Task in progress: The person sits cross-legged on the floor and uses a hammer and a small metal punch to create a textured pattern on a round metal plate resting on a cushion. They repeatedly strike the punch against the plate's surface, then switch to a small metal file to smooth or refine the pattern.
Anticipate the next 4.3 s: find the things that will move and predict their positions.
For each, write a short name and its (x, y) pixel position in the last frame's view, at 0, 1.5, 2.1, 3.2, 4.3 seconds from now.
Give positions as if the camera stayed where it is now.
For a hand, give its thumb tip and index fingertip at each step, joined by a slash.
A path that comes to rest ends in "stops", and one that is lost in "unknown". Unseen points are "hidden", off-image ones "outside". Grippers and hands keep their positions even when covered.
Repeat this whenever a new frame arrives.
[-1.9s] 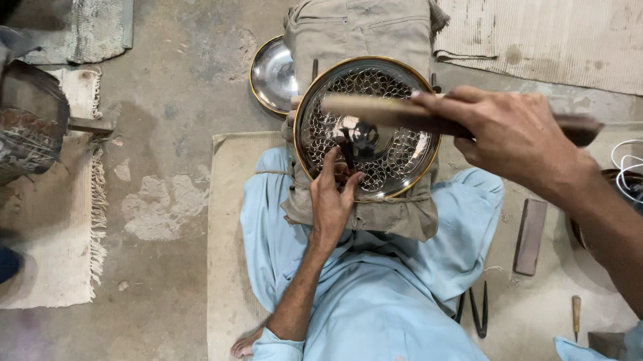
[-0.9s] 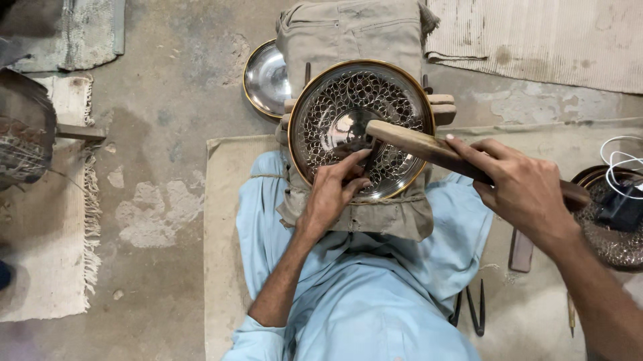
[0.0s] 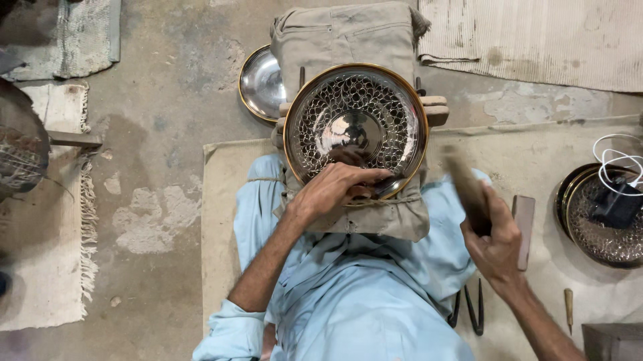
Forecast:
long wooden mallet stick: (472, 199) (451, 121) (432, 111) (487, 190) (442, 138)
small dark metal punch: (378, 183) (338, 158) (339, 157) (387, 176) (336, 153)
left hand: (364, 192)/(390, 168) (353, 175)/(332, 150) (355, 176)/(335, 151) (375, 191)/(398, 163) (341, 173)/(333, 144)
right hand: (460, 220)/(483, 181) (455, 132)/(409, 110) (449, 122)/(403, 102) (480, 212)/(495, 175) (451, 156)/(431, 116)

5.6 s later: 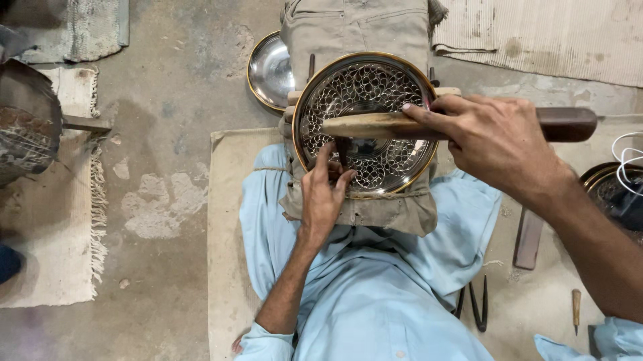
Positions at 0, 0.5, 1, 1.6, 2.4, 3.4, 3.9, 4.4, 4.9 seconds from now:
long wooden mallet stick: (457, 125) (471, 143) (468, 195) (517, 240) (506, 217) (521, 193) (508, 216) (503, 221) (500, 217)
small dark metal punch: (343, 155) (358, 155) (384, 173) (394, 150) (424, 160) (427, 167) (424, 174) (426, 180) (423, 181)
left hand: (352, 171)/(334, 142) (360, 174)/(354, 142) (367, 187)/(388, 160) (391, 168)/(399, 136) (409, 178)/(431, 147) (413, 182)/(440, 154) (411, 183)/(438, 162) (403, 182)/(436, 168) (402, 184)/(433, 169)
right hand: (451, 129)/(409, 107) (471, 156)/(443, 121) (468, 215)/(477, 176) (463, 238)/(474, 234) (466, 245)/(479, 240) (522, 232)/(538, 186) (512, 239)/(528, 196) (505, 240)/(526, 209) (500, 241)/(526, 209)

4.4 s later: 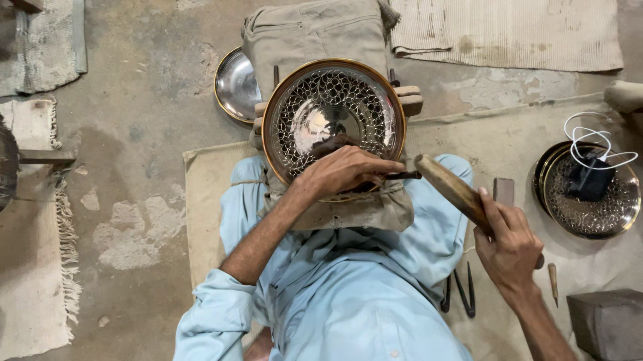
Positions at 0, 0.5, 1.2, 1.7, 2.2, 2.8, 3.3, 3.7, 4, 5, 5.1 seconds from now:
long wooden mallet stick: (474, 207) (470, 203) (475, 181) (473, 170) (466, 156) (457, 166) (465, 196) (461, 200) (459, 202) (466, 195) (466, 186)
small dark metal punch: (397, 176) (395, 177) (386, 163) (382, 162) (375, 155) (374, 159) (379, 167) (388, 170) (394, 178) (380, 166) (364, 156)
left hand: (376, 180)/(405, 164) (376, 182)/(402, 164) (367, 178)/(390, 148) (367, 179)/(387, 145) (368, 174)/(378, 144) (365, 177)/(375, 146) (366, 183)/(382, 154) (375, 184)/(395, 158) (379, 187)/(401, 168) (368, 181)/(381, 152) (364, 175)/(366, 143)
right hand: (479, 224)/(492, 193) (474, 226)/(492, 192) (479, 205)/(488, 161) (476, 197)/(484, 150) (475, 188)/(481, 139) (469, 198)/(464, 147) (471, 218)/(470, 170) (466, 233)/(476, 190) (467, 234)/(479, 194) (474, 216)/(470, 179) (473, 210)/(476, 169)

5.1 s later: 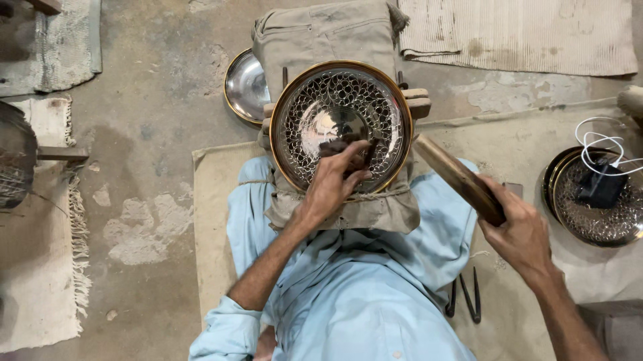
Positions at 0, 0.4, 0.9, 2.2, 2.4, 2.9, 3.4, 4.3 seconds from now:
long wooden mallet stick: (470, 189) (455, 122) (443, 99) (469, 188) (482, 185) (462, 121) (427, 100) (439, 95)
small dark metal punch: (368, 156) (349, 148) (349, 144) (387, 169) (357, 152) (338, 153) stops
left hand: (368, 176)/(370, 143) (361, 167)/(347, 139) (362, 164)/(346, 136) (367, 186)/(388, 156) (361, 168)/(356, 139) (356, 168)/(334, 144) (357, 168)/(336, 154) (358, 167)/(335, 149)
right hand: (477, 213)/(480, 171) (468, 157)/(467, 108) (452, 114)/(415, 80) (477, 207)/(480, 164) (485, 207)/(481, 161) (467, 138)/(439, 103) (430, 101)/(389, 91) (426, 100)/(383, 87)

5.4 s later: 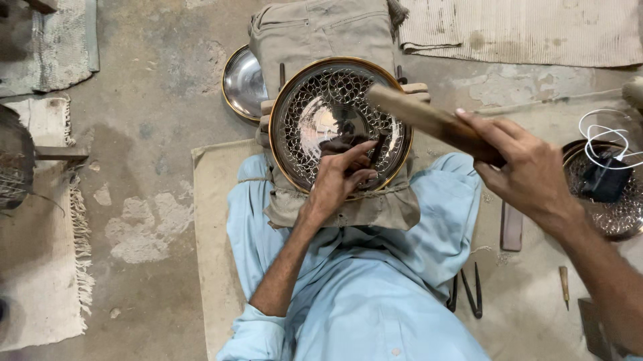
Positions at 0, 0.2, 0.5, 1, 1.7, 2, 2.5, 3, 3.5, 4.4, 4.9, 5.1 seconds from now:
long wooden mallet stick: (460, 134) (469, 161) (511, 190) (471, 199) (462, 206) (468, 177) (443, 100) (457, 111) (462, 101) (479, 179) (474, 204) (506, 218)
small dark metal punch: (377, 150) (384, 161) (397, 171) (397, 177) (395, 179) (358, 153) (348, 151) (343, 152) (345, 153) (392, 167) (394, 173) (386, 155)
left hand: (372, 173)/(375, 142) (375, 179)/(386, 148) (380, 185)/(403, 162) (379, 186)/(404, 168) (373, 182)/(399, 169) (365, 170)/(357, 140) (362, 168)/(341, 142) (363, 166)/(340, 144) (364, 166)/(344, 144) (381, 183)/(396, 153) (377, 184)/(401, 161) (377, 171)/(391, 141)
right hand: (471, 160)/(460, 116) (481, 180)/(481, 137) (476, 203)/(497, 176) (480, 222)/(493, 187) (469, 216)/(482, 188) (471, 207)/(479, 165) (458, 122)/(434, 86) (459, 113)/(410, 98) (454, 101)/(405, 88) (485, 190)/(487, 156) (479, 221)/(484, 191) (468, 225)/(481, 217)

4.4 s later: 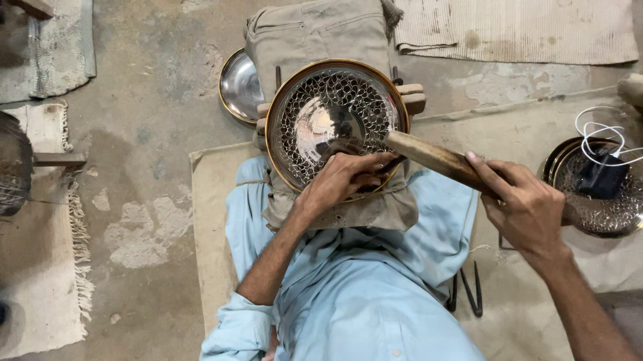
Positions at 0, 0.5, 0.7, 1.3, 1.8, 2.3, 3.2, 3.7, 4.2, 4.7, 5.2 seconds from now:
long wooden mallet stick: (475, 175) (472, 201) (503, 214) (462, 188) (471, 205) (465, 189) (454, 167) (438, 94) (438, 114) (447, 128) (464, 151)
small dark metal punch: (387, 166) (389, 172) (381, 154) (393, 165) (395, 182) (393, 170) (363, 151) (344, 143) (356, 142) (366, 147) (378, 163)
left hand: (376, 182)/(391, 152) (373, 183)/(396, 160) (372, 170)/(385, 140) (374, 178)/(398, 158) (373, 179)/(399, 173) (362, 173)/(393, 158) (360, 168)/(363, 137) (357, 163)/(343, 136) (359, 160)/(354, 132) (363, 167)/(365, 136) (366, 178)/(382, 149)
right hand: (482, 187)/(482, 153) (477, 218)/(481, 188) (466, 222)/(479, 214) (440, 219)/(458, 214) (454, 214)/(467, 205) (454, 213)/(465, 203) (467, 190)/(469, 164) (458, 134)/(449, 78) (460, 135)/(435, 97) (463, 167)/(456, 127) (471, 189)/(470, 157)

